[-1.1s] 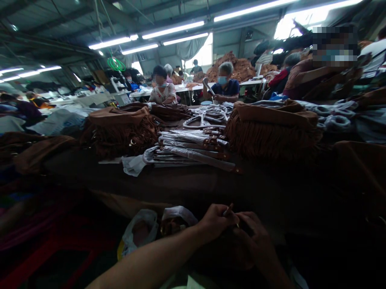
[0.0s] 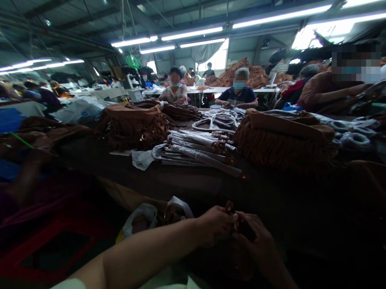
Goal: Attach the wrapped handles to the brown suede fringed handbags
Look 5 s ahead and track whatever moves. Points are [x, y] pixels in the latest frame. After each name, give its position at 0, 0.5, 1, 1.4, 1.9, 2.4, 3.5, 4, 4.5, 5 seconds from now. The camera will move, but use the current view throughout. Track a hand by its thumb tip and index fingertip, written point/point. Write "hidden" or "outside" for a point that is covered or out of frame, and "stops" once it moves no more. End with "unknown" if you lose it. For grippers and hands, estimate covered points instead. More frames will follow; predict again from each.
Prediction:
brown suede fringed handbag: [226, 254] [222, 253] [212, 239] [209, 237] [208, 239] [207, 239] [205, 245] [202, 247] [198, 245] [197, 246]
white-wrapped handle: [181, 205] [180, 198] [170, 198] [169, 197] [167, 198] [168, 197] [168, 200] [168, 199] [163, 200] [162, 202]
left hand: [242, 216]/[236, 225] [239, 209]/[233, 224] [231, 216]/[225, 220] [228, 217]/[226, 220] [226, 219]/[224, 221] [228, 210]/[227, 221] [228, 221]/[221, 227] [226, 223]/[217, 229] [224, 219]/[217, 225] [223, 218]/[216, 226]
right hand: [236, 231]/[236, 215] [236, 232]/[237, 222] [234, 232]/[234, 224] [231, 233]/[231, 224] [230, 236]/[230, 227] [228, 236]/[228, 227] [227, 240]/[227, 231] [225, 241]/[224, 229] [221, 237]/[221, 232] [221, 237]/[221, 225]

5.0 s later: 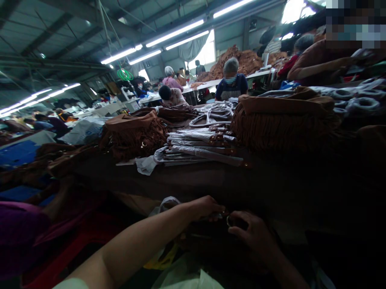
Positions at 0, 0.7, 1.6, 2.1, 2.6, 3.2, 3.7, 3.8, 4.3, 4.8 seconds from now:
brown suede fringed handbag: [209, 238] [209, 240] [210, 241] [211, 243] [211, 247] [212, 249] [210, 242] [208, 242] [211, 250] [220, 257]
white-wrapped handle: [169, 201] [168, 201] [170, 200] [171, 202] [175, 197] [174, 198] [175, 193] [175, 194] [172, 202] [169, 216]
left hand: [230, 207]/[224, 216] [229, 210]/[222, 218] [231, 212]/[223, 220] [232, 214]/[224, 221] [231, 222]/[222, 226] [231, 229]/[224, 233] [234, 231]/[227, 231] [235, 234]/[229, 232] [233, 241]/[226, 243] [237, 242]/[232, 240]
right hand: [231, 227]/[229, 216] [232, 228]/[231, 211] [233, 230]/[232, 212] [235, 234]/[232, 214] [236, 236]/[233, 221] [237, 239]/[233, 223] [229, 234]/[231, 232] [227, 229]/[229, 233] [231, 232]/[232, 237] [235, 230]/[236, 235]

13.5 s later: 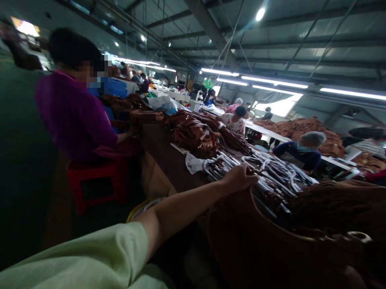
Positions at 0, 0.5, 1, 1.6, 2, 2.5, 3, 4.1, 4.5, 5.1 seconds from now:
brown suede fringed handbag: [265, 249] [227, 287] outside outside outside outside outside outside outside outside
left hand: [258, 180]/[250, 175] [222, 268]/[218, 236] [241, 283]/[235, 248] [240, 282]/[233, 254] outside/[239, 277] outside/[239, 268] outside/[239, 271] outside/[237, 274] outside/[237, 276] outside/[234, 274]

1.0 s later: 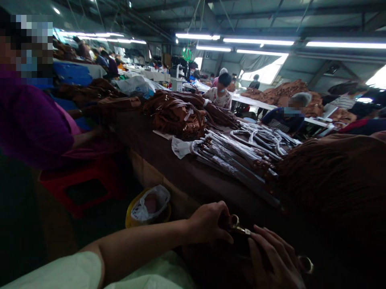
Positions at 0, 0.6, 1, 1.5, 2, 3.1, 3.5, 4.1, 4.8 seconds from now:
brown suede fringed handbag: [240, 261] [235, 255] [234, 265] [233, 264] [232, 265] [230, 266] [229, 267] [228, 266] [227, 264]
left hand: [235, 248]/[228, 219] [234, 247]/[227, 224] [238, 268]/[234, 240] [240, 259]/[233, 234] [239, 261]/[233, 236] [236, 265]/[232, 238] [236, 264]/[232, 240] [234, 262]/[229, 239] [233, 265]/[228, 240]
right hand: [249, 242]/[247, 232] [234, 230]/[226, 235] [239, 227]/[241, 237] [239, 244]/[241, 234] [237, 244]/[236, 234] [237, 248]/[237, 239] [234, 251]/[237, 240] [234, 247]/[234, 238] [235, 249]/[231, 237]

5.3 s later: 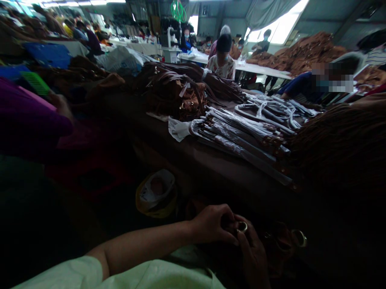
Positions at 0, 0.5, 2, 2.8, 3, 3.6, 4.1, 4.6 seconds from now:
brown suede fringed handbag: [234, 257] [233, 257] [207, 198] [207, 198] [207, 198] [207, 198] [207, 198] [230, 222]
white-wrapped handle: [247, 157] [247, 157] [247, 157] [253, 160] [250, 160] [250, 166] [254, 165] [299, 178]
left hand: [239, 245]/[233, 221] [239, 247]/[233, 221] [230, 229]/[235, 216] [218, 182]/[218, 175] [210, 151]/[210, 153] [216, 152]/[211, 158] [214, 151]/[209, 156] [234, 208]/[235, 186]
right hand: [240, 229]/[237, 216] [238, 227]/[234, 216] [247, 181]/[240, 176] [233, 155]/[228, 148] [231, 159]/[225, 152] [232, 163]/[226, 155] [224, 159]/[223, 149] [245, 169]/[241, 166]

